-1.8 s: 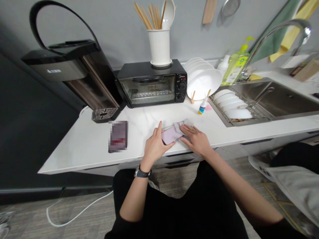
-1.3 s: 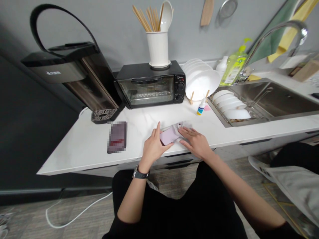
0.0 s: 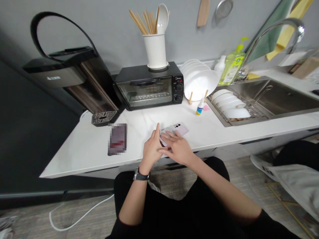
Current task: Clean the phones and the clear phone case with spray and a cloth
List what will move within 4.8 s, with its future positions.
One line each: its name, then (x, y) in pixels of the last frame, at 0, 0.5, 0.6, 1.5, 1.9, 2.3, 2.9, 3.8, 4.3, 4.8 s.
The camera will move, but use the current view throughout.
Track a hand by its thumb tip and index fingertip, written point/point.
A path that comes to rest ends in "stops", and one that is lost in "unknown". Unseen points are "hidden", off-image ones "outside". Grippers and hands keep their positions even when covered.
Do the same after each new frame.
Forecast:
gray cleaning cloth: (167, 136) (168, 135) (168, 141) (176, 128) (186, 130) (181, 133) (184, 129) (171, 144) (166, 147) (167, 141)
right hand: (161, 150)/(161, 136) (162, 150)/(161, 135) (159, 157)/(157, 141) (167, 143)/(168, 130) (176, 139)/(174, 129) (174, 145)/(172, 133) (174, 140)/(174, 128) (166, 155)/(164, 141) (158, 158)/(158, 142) (161, 153)/(161, 137)

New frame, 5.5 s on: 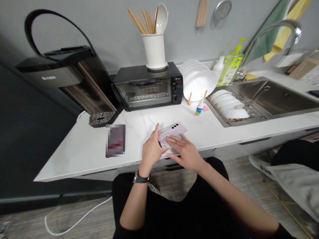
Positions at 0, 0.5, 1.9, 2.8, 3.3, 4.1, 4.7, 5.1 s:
gray cleaning cloth: (172, 143) (168, 145) (179, 128) (178, 138) (174, 142) (174, 129) (167, 138) (179, 127)
right hand: (167, 155)/(166, 139) (162, 159)/(162, 141) (167, 140)/(172, 127) (171, 150)/(171, 135) (169, 155)/(167, 138) (165, 146)/(165, 131) (163, 155)/(162, 136) (169, 142)/(172, 126)

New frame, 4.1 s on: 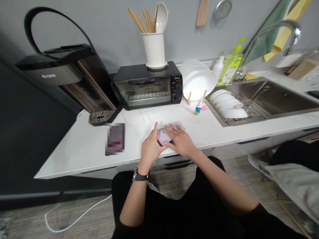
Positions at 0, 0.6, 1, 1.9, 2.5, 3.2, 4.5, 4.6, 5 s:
gray cleaning cloth: (172, 128) (166, 137) (178, 126) (176, 137) (175, 138) (169, 135) (176, 139) (183, 132) (171, 144)
right hand: (164, 144)/(165, 130) (161, 153)/(161, 134) (168, 141)/(171, 125) (169, 151)/(169, 134) (169, 151)/(168, 135) (165, 152)/(164, 135) (172, 153)/(169, 135) (175, 143)/(176, 127) (168, 158)/(165, 139)

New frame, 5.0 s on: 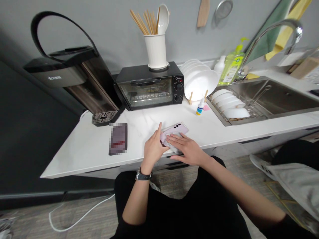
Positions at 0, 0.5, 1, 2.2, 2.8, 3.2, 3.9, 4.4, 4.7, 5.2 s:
gray cleaning cloth: (173, 143) (170, 143) (168, 145) (182, 131) (167, 144) (177, 127) (167, 142) (179, 129) (177, 131) (183, 129)
right hand: (171, 158)/(167, 139) (166, 160)/(164, 139) (164, 161)/(162, 139) (172, 144)/(172, 130) (165, 152)/(164, 134) (165, 147)/(166, 131) (167, 151)/(166, 132) (170, 144)/(171, 129) (169, 146)/(170, 130) (174, 145)/(176, 128)

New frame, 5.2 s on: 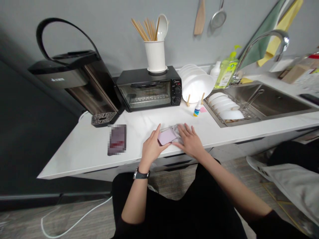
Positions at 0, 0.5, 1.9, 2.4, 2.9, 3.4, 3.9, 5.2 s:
gray cleaning cloth: (179, 130) (181, 126) (193, 116) (159, 137) (164, 133) (175, 128) (181, 125) (168, 130)
left hand: (169, 144)/(159, 125) (168, 143)/(164, 125) (164, 137)/(163, 132) (161, 141)/(164, 138) (162, 140)/(164, 137) (163, 140)/(163, 134) (165, 138)/(163, 134) (162, 140)/(163, 136)
right hand: (171, 146)/(173, 129) (181, 130)/(180, 122) (195, 118)/(190, 122) (163, 143)/(154, 135) (166, 139)/(160, 130) (167, 137)/(168, 123) (173, 132)/(174, 119) (160, 145)/(160, 128)

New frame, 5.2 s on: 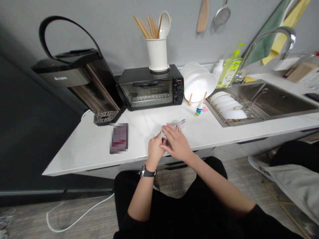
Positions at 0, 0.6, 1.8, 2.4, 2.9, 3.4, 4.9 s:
gray cleaning cloth: (170, 129) (169, 130) (170, 129) (178, 126) (183, 123) (175, 130) (177, 128)
right hand: (162, 143)/(163, 127) (162, 145)/(161, 128) (162, 144)/(164, 127) (167, 136)/(172, 120) (172, 132)/(177, 118) (169, 139)/(170, 122) (166, 139)/(176, 121)

